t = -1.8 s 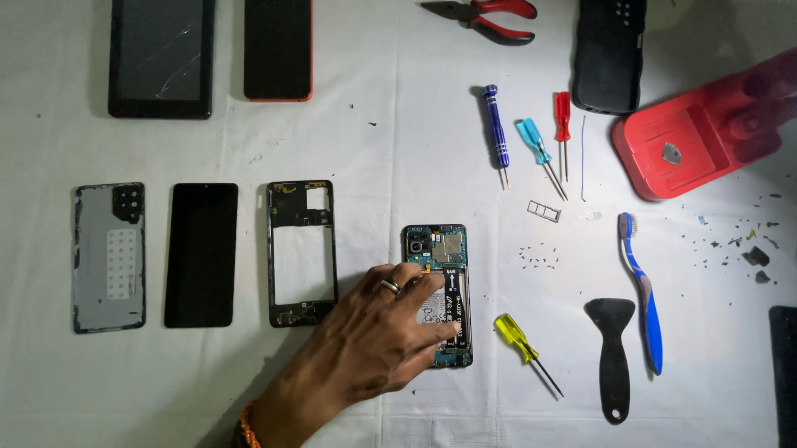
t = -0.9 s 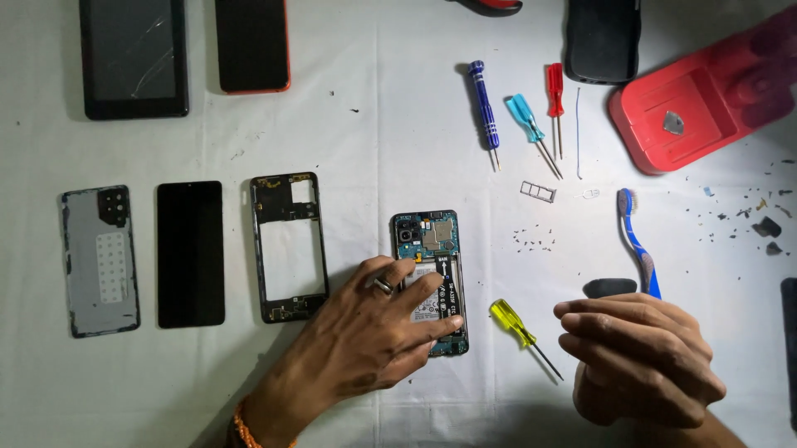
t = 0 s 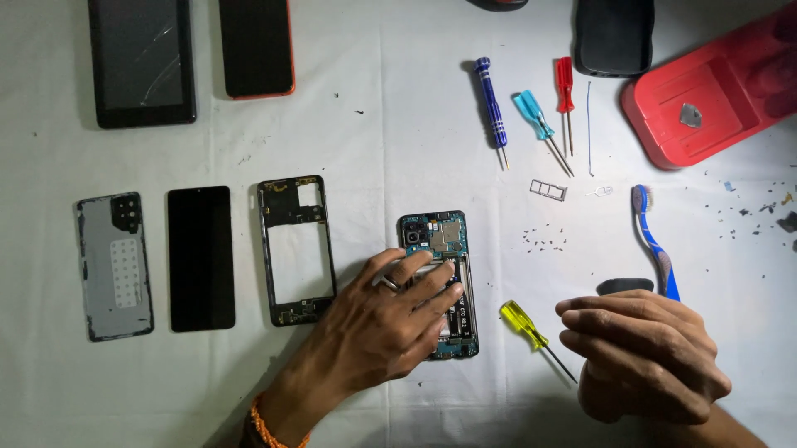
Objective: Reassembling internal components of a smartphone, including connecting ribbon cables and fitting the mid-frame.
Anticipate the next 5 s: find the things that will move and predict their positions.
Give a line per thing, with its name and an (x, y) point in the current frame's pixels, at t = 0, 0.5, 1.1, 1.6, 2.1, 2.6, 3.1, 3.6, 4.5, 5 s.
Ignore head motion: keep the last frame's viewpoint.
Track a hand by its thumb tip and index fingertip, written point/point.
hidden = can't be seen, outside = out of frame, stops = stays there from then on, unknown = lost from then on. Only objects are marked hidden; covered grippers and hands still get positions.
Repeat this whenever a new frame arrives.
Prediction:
black plastic phone mid-frame: (298, 250) (298, 250) (298, 254) (391, 312) (433, 309) (431, 291) stops
left hand: (445, 319)/(461, 284) (396, 279)/(405, 213) (332, 229)/(252, 172) (355, 295)/(375, 194) (382, 280)/(406, 203) (403, 261)/(394, 196) (398, 257)/(402, 215) (404, 257)/(401, 211) (410, 359)/(408, 221) (414, 356)/(410, 224)
right hand: (608, 337)/(570, 337) (580, 298)/(540, 306) (561, 282)/(526, 299) (487, 325)/(476, 311) (468, 389)/(453, 375) (448, 383)/(438, 353) (451, 379)/(445, 352) (451, 371)/(450, 351) (454, 350)/(447, 256) (454, 349)/(449, 256)

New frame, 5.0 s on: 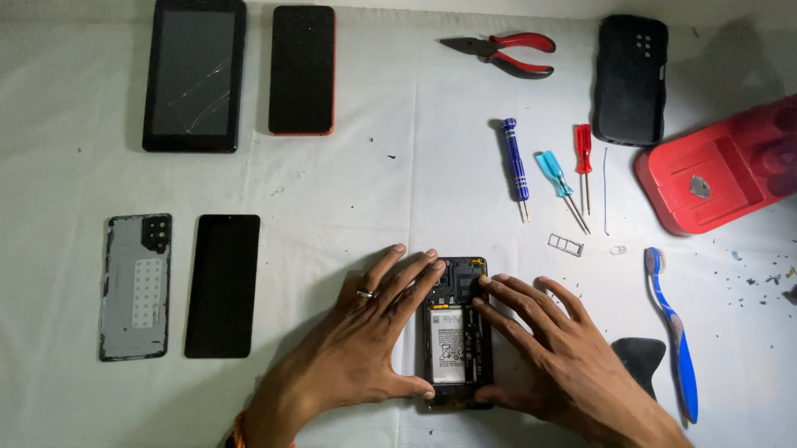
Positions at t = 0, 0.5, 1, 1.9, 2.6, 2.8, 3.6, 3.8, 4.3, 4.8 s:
black plastic phone mid-frame: (456, 332) (457, 332) (457, 331) (457, 330) (457, 332) (457, 336) (462, 334) (464, 340) (463, 335) (465, 346)
left hand: (432, 399)/(439, 265) (437, 391)/(442, 268) (432, 381)/(440, 265) (438, 406)/(443, 270) (443, 405)/(445, 269) (451, 369)/(433, 264) (438, 328)/(418, 253) (437, 326)/(418, 253) (428, 319)/(425, 254) (428, 305)/(434, 258)
right hand: (472, 394)/(476, 299) (472, 393)/(475, 300) (481, 397)/(479, 297) (482, 409)/(477, 297) (485, 401)/(481, 300) (501, 352)/(502, 290) (515, 325)/(506, 266) (514, 321)/(505, 267) (508, 318)/(507, 261) (488, 331)/(494, 272)

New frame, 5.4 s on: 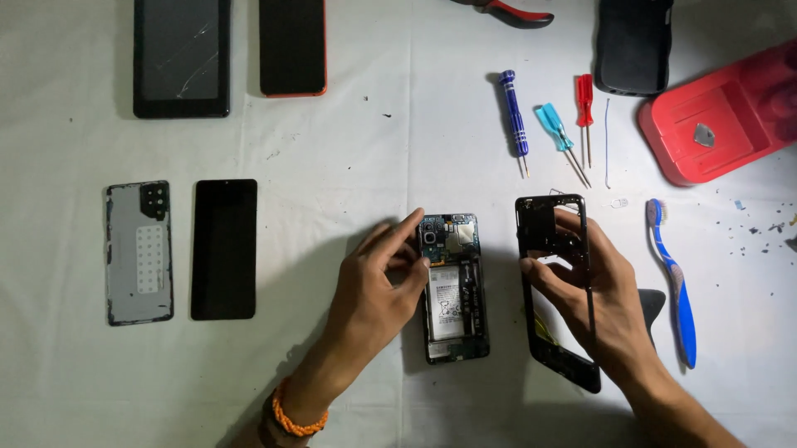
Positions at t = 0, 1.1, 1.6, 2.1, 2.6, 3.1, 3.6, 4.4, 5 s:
black plastic phone mid-frame: (557, 292) (506, 307) (458, 284) (457, 289) (458, 288) (460, 287) (457, 294) (455, 306) (475, 283)
opened smartphone body with exposed battery: (453, 289) (458, 283) (456, 285) (456, 285) (456, 285) (456, 285) (457, 291) (455, 305) (475, 283)
left hand: (426, 261)/(420, 208) (424, 260)/(426, 211) (426, 263)/(424, 207) (442, 269)/(429, 206) (443, 262)/(437, 203) (437, 256)/(428, 202) (441, 283)/(425, 219) (448, 292)/(426, 218) (450, 254)/(458, 261)
right hand: (526, 263)/(539, 220) (511, 275)/(502, 204) (478, 266)/(481, 200) (471, 268)/(477, 205) (473, 267)/(479, 200) (477, 260)/(490, 203) (476, 250)/(482, 242) (489, 246)/(490, 205) (511, 228)/(492, 213)

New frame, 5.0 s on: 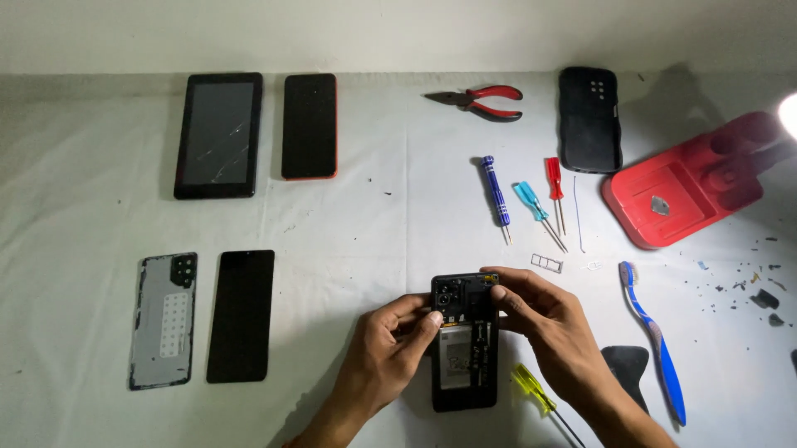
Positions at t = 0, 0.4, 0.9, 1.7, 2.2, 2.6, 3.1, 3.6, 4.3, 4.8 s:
black plastic phone mid-frame: (464, 341) (469, 339) (462, 350) (474, 327) (466, 294) (452, 265) (459, 257) (459, 267) (466, 315) (469, 360)
opened smartphone body with exposed battery: (463, 341) (469, 338) (461, 350) (472, 326) (464, 295) (451, 267) (458, 259) (457, 269) (464, 316) (467, 361)
left hand: (441, 315)/(449, 320) (446, 297)/(445, 323) (437, 295)/(453, 294) (453, 318)/(451, 330) (445, 323)/(453, 303) (437, 310)/(442, 300) (452, 324)/(450, 320) (435, 302)/(439, 308) (439, 312)/(439, 317) (440, 308)/(445, 321)
right hand: (493, 291)/(477, 276) (498, 292)/(478, 286) (492, 300)/(475, 295) (510, 288)/(486, 286) (498, 303)/(480, 295) (484, 320)/(465, 297) (482, 317)/(468, 305) (477, 325)/(464, 331) (498, 307)/(483, 321) (498, 315)/(502, 344)

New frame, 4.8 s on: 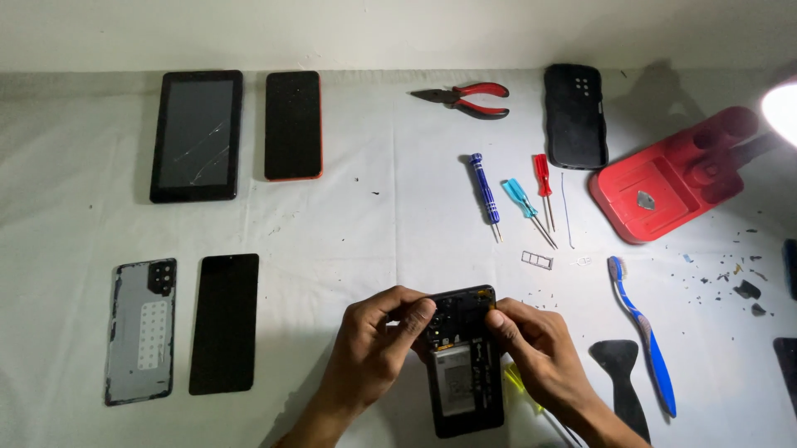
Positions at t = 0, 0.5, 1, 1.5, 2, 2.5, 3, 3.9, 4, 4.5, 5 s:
black plastic phone mid-frame: (463, 361) (474, 374) (472, 370) (476, 362) (468, 323) (455, 293) (470, 287) (465, 265) (467, 264) (463, 256) (466, 253)
opened smartphone body with exposed battery: (462, 362) (473, 376) (470, 371) (475, 363) (467, 324) (454, 294) (469, 289) (464, 267) (466, 266) (461, 257) (465, 254)
left hand: (433, 309)/(439, 322) (450, 330)/(465, 333) (450, 341)/(453, 348) (446, 331)/(468, 331) (444, 323)/(455, 319) (434, 312)/(442, 298) (451, 328)/(450, 316) (448, 333)/(447, 320) (447, 329)/(443, 320) (446, 323)/(437, 330) (446, 322)/(433, 325)
right hand: (491, 314)/(495, 343) (507, 300)/(521, 338) (506, 301)/(523, 338) (518, 293)/(528, 331) (501, 294)/(474, 305) (487, 310)/(470, 323) (498, 305)/(480, 311) (491, 306)/(467, 302) (491, 306)/(468, 300) (476, 321)/(461, 298) (478, 313)/(463, 297)

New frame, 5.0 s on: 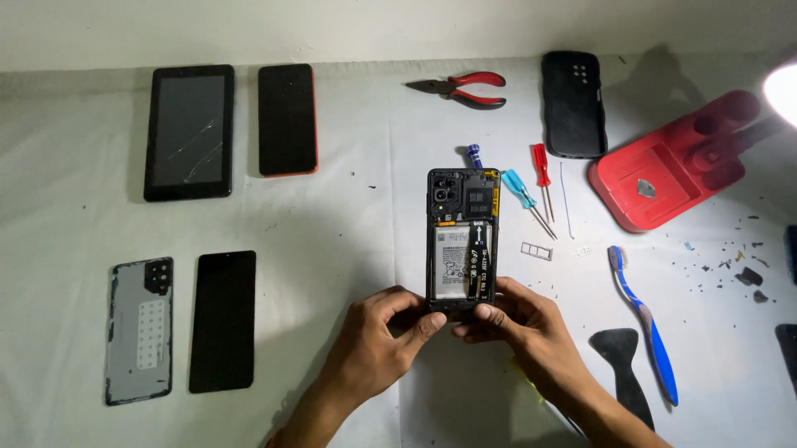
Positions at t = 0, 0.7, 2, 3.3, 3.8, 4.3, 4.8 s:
black plastic phone mid-frame: (462, 245) (462, 243) (461, 244) (460, 242) (459, 252) (437, 274) (430, 281)
opened smartphone body with exposed battery: (461, 246) (460, 244) (460, 245) (459, 243) (457, 253) (436, 275) (429, 283)
left hand: (442, 316)/(430, 319) (443, 321)/(424, 328) (430, 322)/(421, 333) (436, 310)/(420, 329) (434, 309)/(427, 330) (409, 304)/(406, 321) (397, 297)/(400, 309)
right hand: (475, 306)/(460, 290) (474, 311)/(459, 284) (474, 312)/(457, 287) (482, 307)/(457, 286) (482, 312)/(458, 303) (471, 328)/(447, 322) (468, 335)/(444, 328)

